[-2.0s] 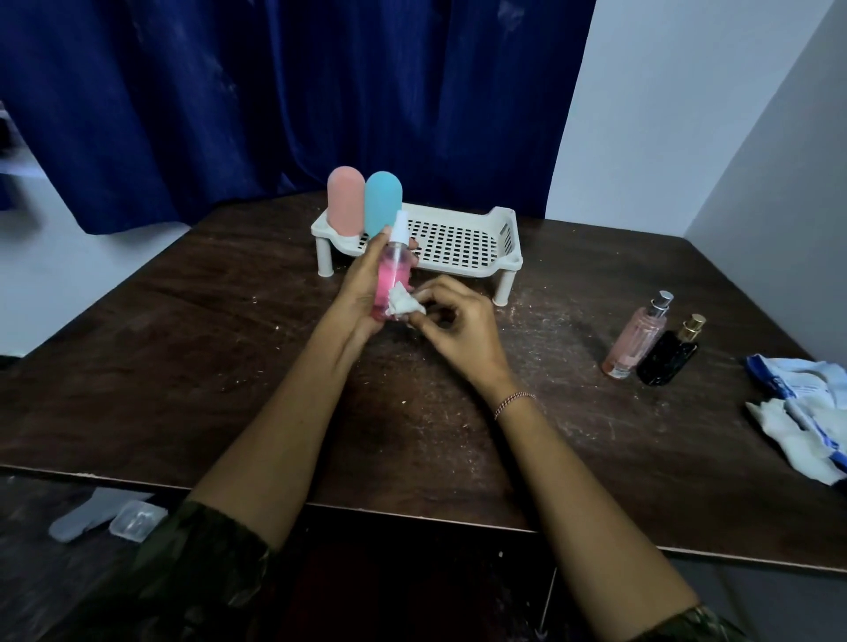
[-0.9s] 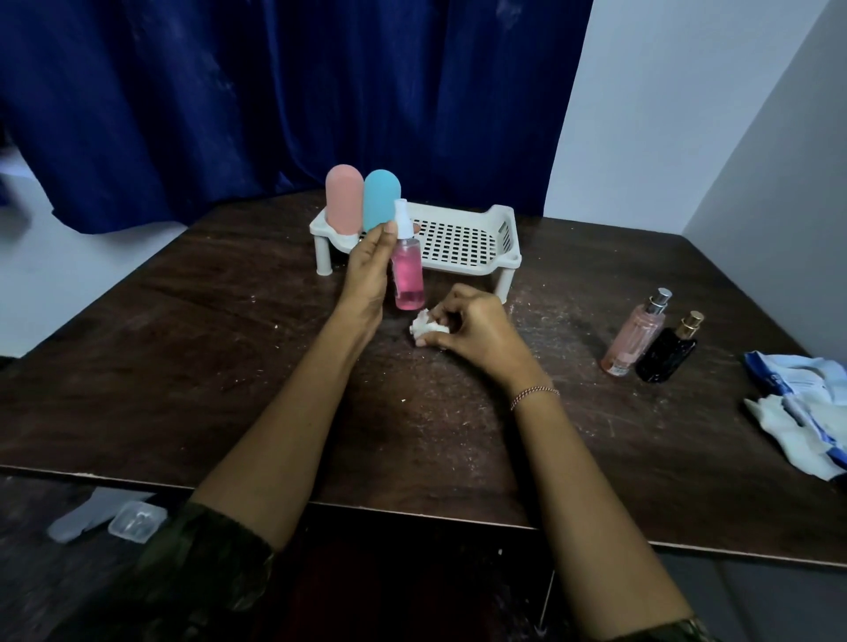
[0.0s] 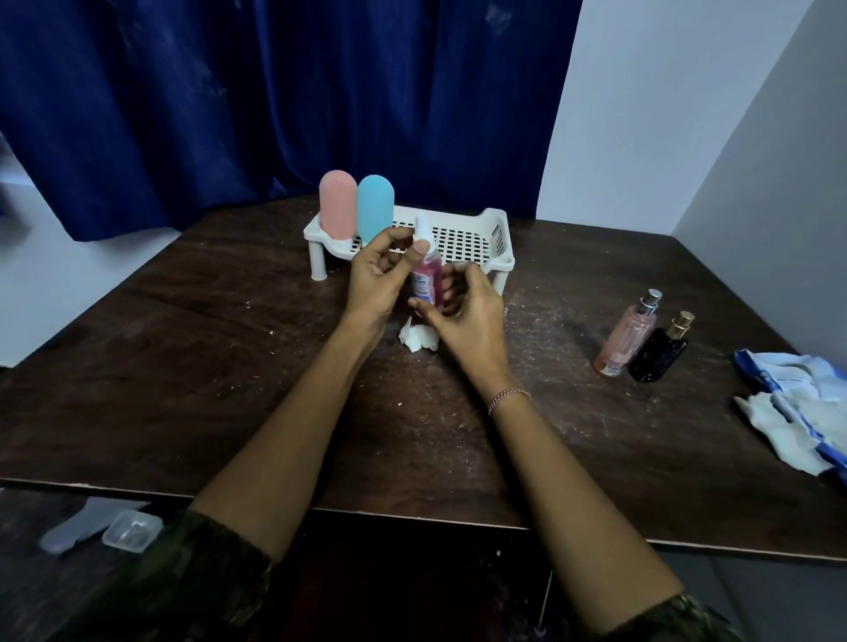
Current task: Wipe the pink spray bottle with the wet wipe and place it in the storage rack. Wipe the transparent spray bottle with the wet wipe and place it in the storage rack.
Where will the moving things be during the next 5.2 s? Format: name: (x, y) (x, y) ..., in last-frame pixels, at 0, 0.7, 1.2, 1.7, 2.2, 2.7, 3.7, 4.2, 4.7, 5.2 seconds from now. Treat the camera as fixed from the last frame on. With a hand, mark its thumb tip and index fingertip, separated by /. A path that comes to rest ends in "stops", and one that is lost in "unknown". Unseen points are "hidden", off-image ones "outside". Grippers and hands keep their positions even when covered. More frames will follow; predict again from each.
pink spray bottle with white nozzle: (426, 266) (440, 237) (425, 214) (416, 216) stops
transparent peach-tinted spray bottle with silver top: (627, 335) (627, 335) (627, 335) (627, 335) (627, 335) (627, 335) (623, 338) (612, 336) (504, 282) (448, 290)
left hand: (421, 244)/(418, 234) (422, 253)/(420, 235) (415, 254)/(411, 232) (411, 251)/(412, 235) (412, 248)/(411, 231) (413, 251)/(408, 230) (632, 297)/(640, 260) (597, 314)/(613, 275) (509, 263)/(515, 229) (448, 265)/(448, 236)
right hand: (410, 298)/(442, 276) (436, 267)/(453, 241) (425, 246)/(438, 219) (421, 247)/(427, 221) (418, 243)/(424, 222) (445, 252)/(458, 208) (667, 293)/(657, 268) (636, 308)/(631, 273) (532, 258)/(533, 215) (461, 258)/(470, 230)

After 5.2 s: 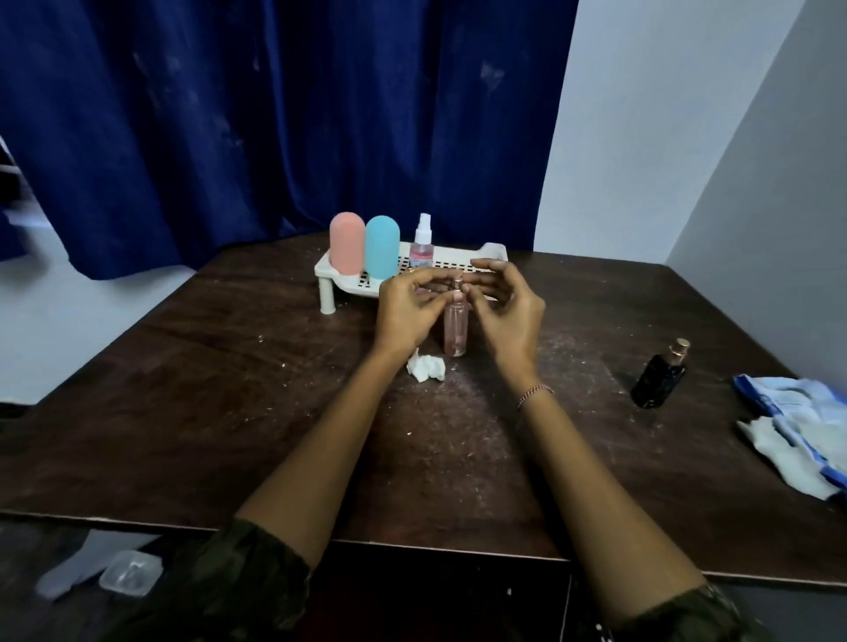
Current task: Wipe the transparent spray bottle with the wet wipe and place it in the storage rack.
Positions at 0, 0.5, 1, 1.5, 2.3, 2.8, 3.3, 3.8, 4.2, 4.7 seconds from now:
crumpled white wet wipe: (426, 367) (428, 371) (441, 332) (464, 285) (462, 283) (465, 298) (469, 291) (462, 292) (463, 286) (468, 292)
transparent peach-tinted spray bottle with silver top: (457, 322) (441, 312) (438, 318) (447, 324) stops
left hand: (456, 298)/(455, 271) (443, 289)/(443, 274) (449, 302)/(446, 273) (461, 310)/(455, 291) (462, 311)/(461, 292) (454, 305)/(447, 295) (447, 290)/(452, 269) (450, 280)/(453, 270) (448, 281)/(448, 266) (456, 287)/(447, 280)
right hand: (469, 291)/(477, 265) (417, 365)/(416, 347) (444, 328)/(442, 310) (469, 289)/(467, 274) (466, 271)/(464, 281) (457, 299)/(453, 289) (462, 288)/(461, 280) (460, 293)/(466, 285) (456, 300)/(462, 281) (453, 303)/(462, 291)

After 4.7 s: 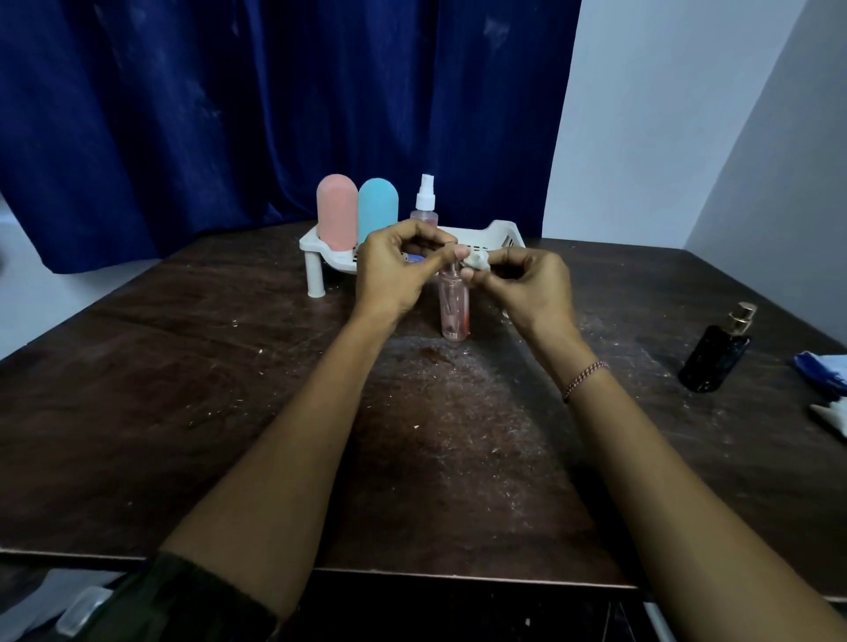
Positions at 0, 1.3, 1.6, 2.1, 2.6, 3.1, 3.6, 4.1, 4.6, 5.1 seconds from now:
crumpled white wet wipe: (476, 259) (472, 264) (465, 263) (467, 267) (460, 260) (455, 267) (445, 267) (439, 272) (432, 280) (430, 271)
transparent peach-tinted spray bottle with silver top: (454, 297) (442, 296) (440, 301) (443, 298) (438, 293) (434, 294) (433, 293) (430, 293) (425, 293) (418, 291)
left hand: (464, 251)/(453, 242) (463, 248)/(448, 240) (450, 249)/(453, 238) (459, 250)/(442, 245) (446, 255)/(448, 234) (446, 248)/(437, 237) (442, 245)/(436, 235) (442, 246)/(435, 236) (435, 243)/(442, 226) (429, 238)/(442, 223)
right hand: (460, 271)/(469, 260) (465, 268)/(475, 260) (440, 271)/(466, 264) (444, 271)/(464, 265) (446, 272)/(463, 260) (432, 274)/(455, 268) (445, 275)/(449, 265) (441, 285)/(442, 276) (435, 288)/(441, 278) (430, 281)/(434, 271)

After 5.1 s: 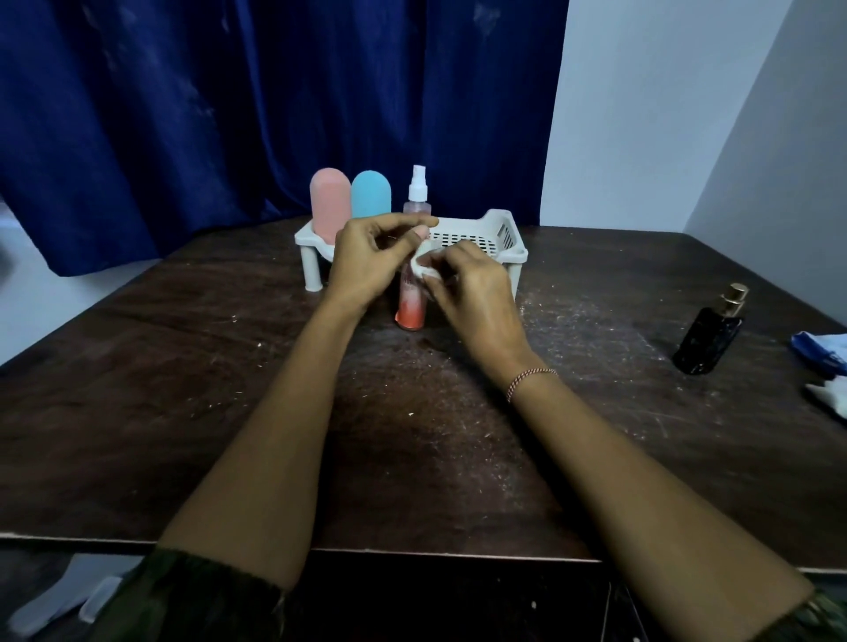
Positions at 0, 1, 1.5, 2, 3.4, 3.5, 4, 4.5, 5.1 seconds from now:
crumpled white wet wipe: (423, 265) (426, 271) (428, 273) (424, 283) (419, 299) (420, 296) (419, 320) (416, 297) (419, 318)
right hand: (424, 275)/(428, 265) (430, 275)/(432, 259) (430, 280)/(434, 265) (425, 290)/(429, 278) (422, 308)/(424, 300) (423, 306)/(426, 298) (424, 322)/(423, 315) (418, 304)/(424, 298) (421, 319)/(426, 311)

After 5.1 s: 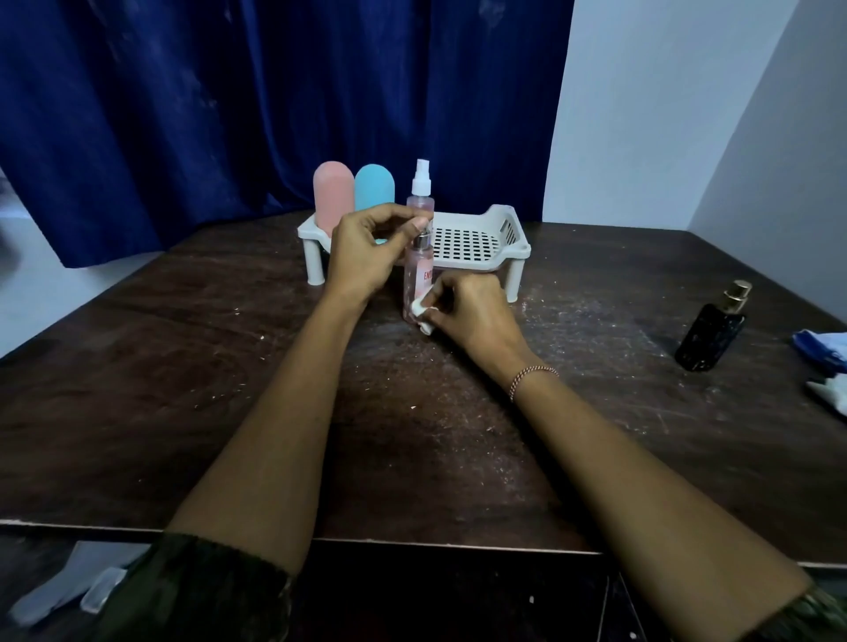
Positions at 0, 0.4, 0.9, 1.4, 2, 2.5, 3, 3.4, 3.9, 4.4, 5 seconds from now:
crumpled white wet wipe: (421, 311) (429, 294) (425, 275) (433, 273) (431, 258) (428, 261) (411, 270) (439, 270) (429, 273) (422, 277) (443, 271)
left hand: (421, 222)/(426, 212) (428, 227)/(425, 216) (438, 229)/(414, 226) (438, 227)/(412, 225) (437, 219)/(420, 228) (438, 223)/(421, 230) (437, 223)/(421, 227) (436, 229)/(427, 226) (437, 237)/(424, 228) (433, 232)/(418, 226) (431, 232)/(420, 222)
right hand: (423, 312)/(427, 305) (428, 296)/(434, 286) (428, 279)/(433, 269) (439, 270)/(438, 259) (432, 266)/(435, 258) (429, 270)/(434, 260) (419, 278)/(422, 262) (447, 274)/(444, 261) (434, 275)/(439, 262) (426, 280)/(431, 270) (452, 266)/(450, 253)

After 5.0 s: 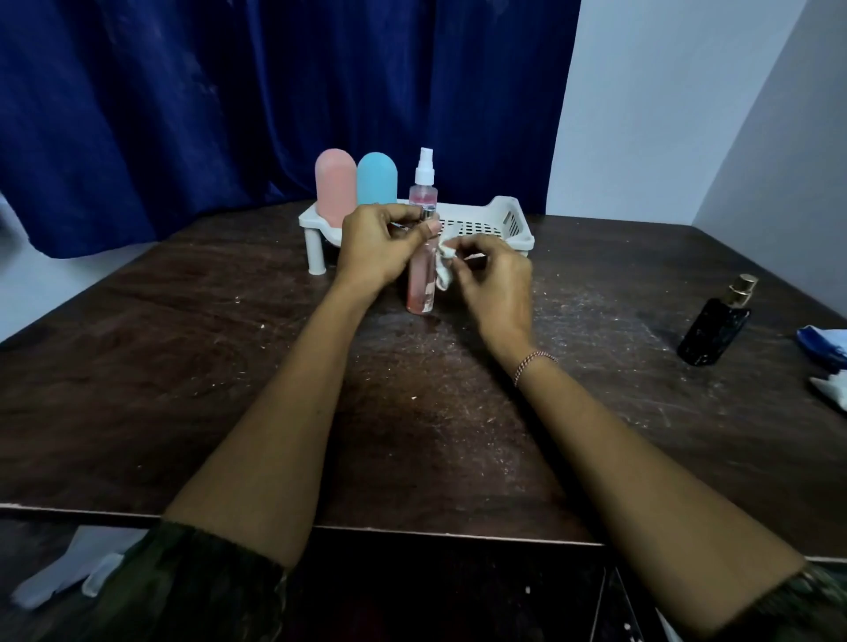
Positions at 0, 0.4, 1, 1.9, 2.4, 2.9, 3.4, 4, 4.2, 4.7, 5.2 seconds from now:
crumpled white wet wipe: (445, 262) (439, 259) (432, 266) (430, 290) (425, 293) (428, 287) (422, 299) (430, 258) (419, 294) (420, 265) (431, 248)
left hand: (434, 222)/(423, 212) (431, 221)/(430, 216) (422, 222)/(428, 216) (421, 219)/(423, 217) (418, 216)/(416, 215) (423, 218)/(416, 216) (425, 218)/(417, 216) (433, 217)/(426, 215) (429, 219)/(423, 218) (426, 222)/(437, 213) (424, 217)/(438, 199)
right hand: (454, 257)/(452, 243) (445, 262)/(442, 247) (437, 273)/(433, 259) (434, 296)/(430, 286) (429, 300)/(428, 289) (427, 303)/(425, 287) (423, 309)/(422, 287) (442, 262)/(433, 241) (423, 298)/(412, 281) (429, 267)/(423, 249) (441, 258)/(433, 235)

